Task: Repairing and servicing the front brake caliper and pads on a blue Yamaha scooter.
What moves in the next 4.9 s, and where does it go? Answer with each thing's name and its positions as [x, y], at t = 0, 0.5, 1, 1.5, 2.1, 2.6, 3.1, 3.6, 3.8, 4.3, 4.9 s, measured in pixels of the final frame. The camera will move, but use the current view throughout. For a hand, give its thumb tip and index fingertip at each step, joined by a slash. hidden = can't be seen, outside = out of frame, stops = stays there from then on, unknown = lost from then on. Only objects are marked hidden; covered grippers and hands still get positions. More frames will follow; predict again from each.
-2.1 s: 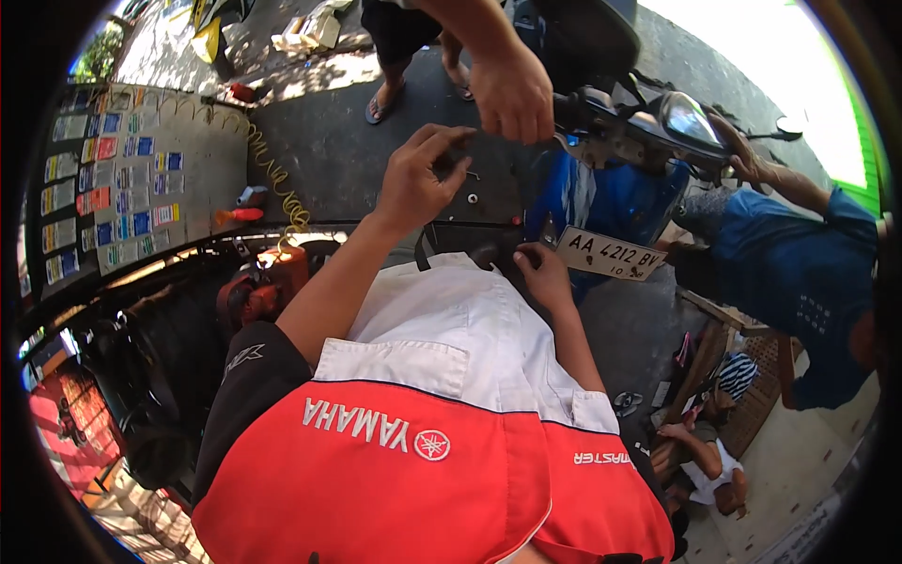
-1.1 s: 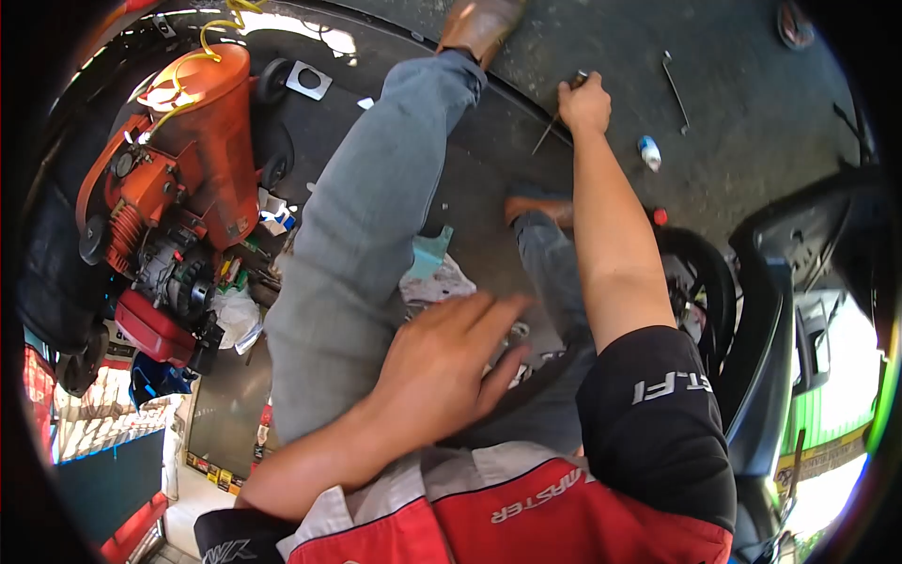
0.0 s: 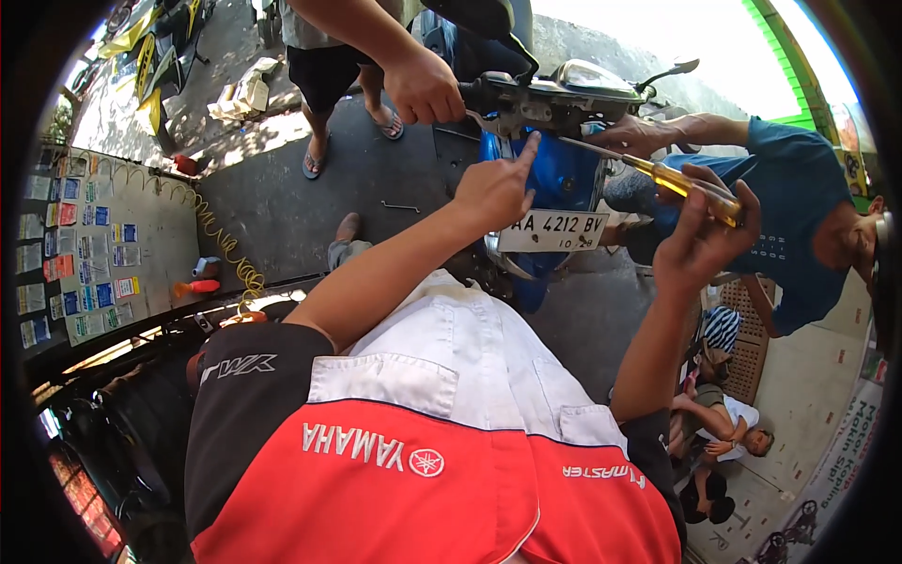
yellow-handled screwdriver: [660, 173] [534, 99] [525, 35] [502, 33] [501, 40] [490, 38] [480, 37] [562, 31] [584, 47] [606, 65] [602, 61]
left hand: [528, 197]/[533, 141] [521, 214]/[527, 156] [536, 180]/[541, 119] [531, 180]/[539, 118] [532, 176]/[539, 118] [530, 175]/[538, 116] [522, 171]/[541, 117] [520, 174]/[538, 116] [519, 176]/[532, 116] [543, 102]/[544, 88] [552, 100]/[555, 90]
right hand: [696, 194]/[738, 184] [590, 138]/[622, 118] [638, 109]/[675, 84] [629, 104]/[662, 75] [639, 113]/[672, 86] [637, 102]/[663, 73] [632, 96]/[655, 66] [611, 65]/[609, 28] [593, 69]/[599, 23] [607, 70]/[615, 32] [606, 60]/[618, 46]

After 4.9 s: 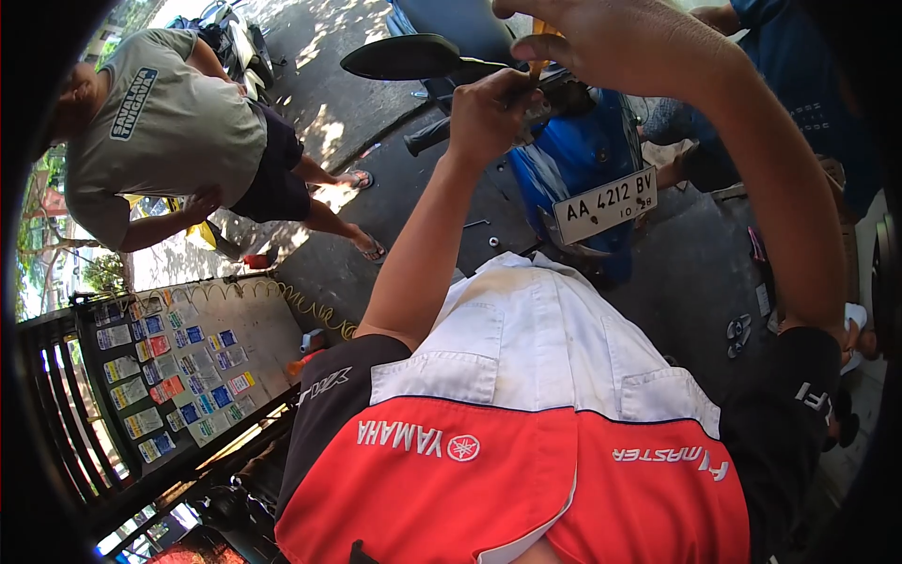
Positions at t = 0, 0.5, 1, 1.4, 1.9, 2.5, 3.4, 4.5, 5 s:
yellow-handled screwdriver: [538, 54] [535, 61] [537, 58] [535, 61] [605, 58] [603, 72] [567, 55] [582, 51] [560, 50]
left hand: [537, 93]/[535, 81] [546, 100]/[538, 86] [515, 121]/[490, 86] [532, 123]/[487, 86] [547, 112]/[503, 83] [553, 112]/[504, 83] [550, 112]/[510, 86] stops
right hand: [545, 45]/[549, 20] [545, 60]/[535, 28] [568, 53]/[543, 34] [573, 49]/[558, 39] [635, 51]/[630, 31] [631, 66]/[626, 49] [564, 26]/outside [594, 20]/outside [576, 23]/outside

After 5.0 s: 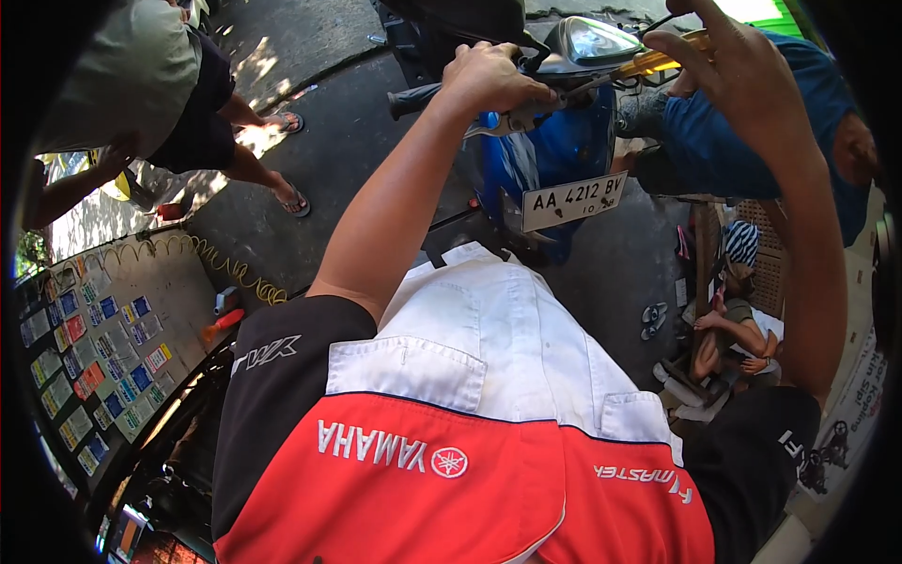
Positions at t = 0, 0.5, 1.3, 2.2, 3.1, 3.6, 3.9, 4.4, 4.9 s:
yellow-handled screwdriver: [637, 66] [642, 74] [639, 70] [640, 78] [650, 76] [644, 117] [631, 118] [632, 112] [603, 84]
left hand: [551, 100]/[507, 57] [551, 96]/[509, 51] [553, 103]/[511, 83] [559, 101]/[518, 96] [545, 97]/[535, 57] [551, 126]/[527, 93] [555, 122]/[518, 106] [556, 124]/[515, 100] [546, 85]/[537, 45]
right hand: [668, 50]/[673, 15] [690, 82]/[670, 33] [692, 74]/[673, 31] [689, 90]/[678, 64] [688, 83]/[669, 54] [691, 136]/[691, 108] [679, 137]/[677, 108] [684, 134]/[678, 101] [667, 94]/[642, 65]

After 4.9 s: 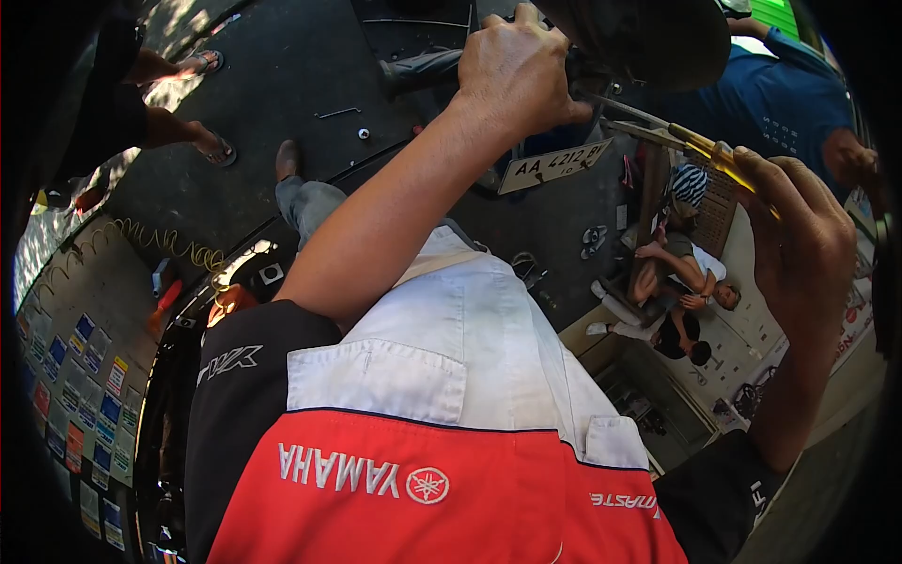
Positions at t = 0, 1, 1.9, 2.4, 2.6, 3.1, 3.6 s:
yellow-handled screwdriver: [688, 137] [687, 136] [695, 144] [693, 139] [693, 136] [655, 140] hidden
left hand: [595, 80]/[598, 27] [577, 106]/[547, 48] [587, 102]/[536, 49] [593, 104]/[560, 40] [597, 107]/[574, 39] [553, 125]/[561, 42] [445, 151]/[470, 37]
right hand: [749, 190]/[744, 154] [750, 192]/[760, 165] [746, 202]/[757, 177] [758, 200]/[765, 167] [759, 190]/[758, 151] [731, 208]/[737, 188] [412, 324]/[402, 324]

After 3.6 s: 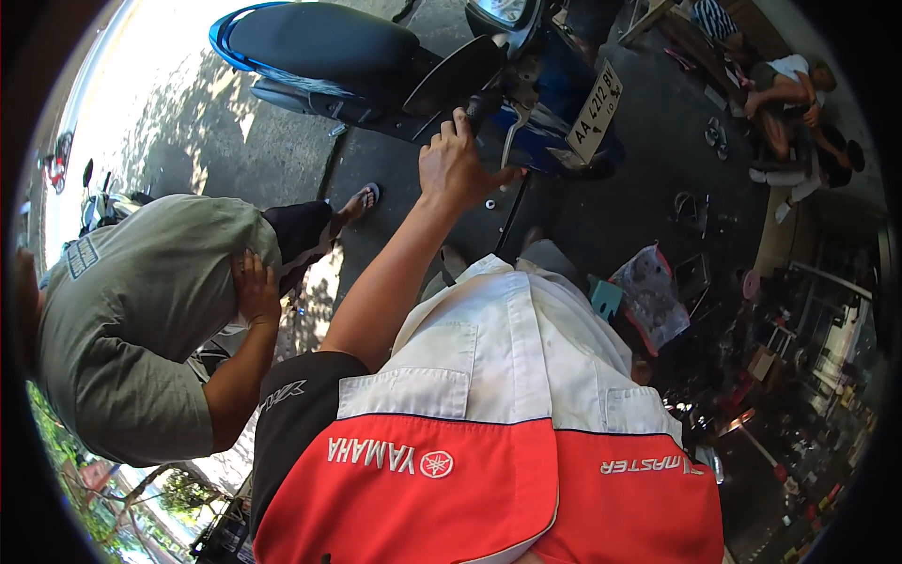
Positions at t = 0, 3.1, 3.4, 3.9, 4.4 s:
left hand: [512, 171]/[459, 109] [718, 286]/[710, 279] [701, 303]/[700, 296] [710, 298]/[709, 296] [758, 344]/[756, 337]
right hand: [610, 307]/[605, 313] [607, 434]/[605, 430] [617, 434]/[617, 432] [699, 419]/[694, 418] [672, 456]/[667, 457]

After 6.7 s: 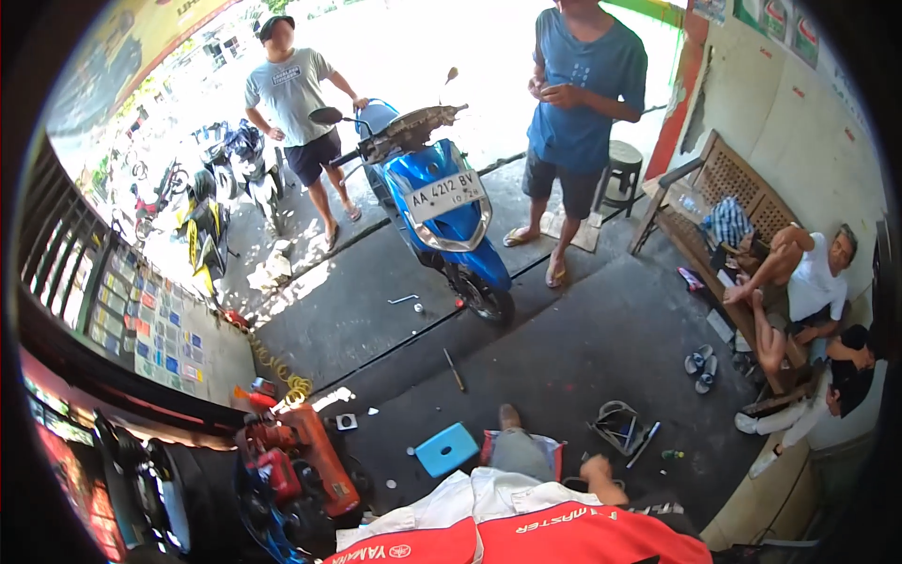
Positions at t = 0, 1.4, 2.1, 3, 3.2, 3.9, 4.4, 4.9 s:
small silver wrench: [585, 457] [441, 235] [410, 176] [408, 177] [407, 179] hidden hidden hidden
left hand: [405, 448]/[398, 441] [351, 184]/[361, 192] [394, 166]/[405, 174] [391, 164]/[398, 171] stops
right hand: [588, 465]/[595, 454] [441, 238]/[445, 243] [408, 176]/[415, 182] [406, 179]/[415, 182] [405, 182]/[413, 186] [494, 132]/[510, 126] [511, 135]/[529, 128] [487, 154]/[503, 156]

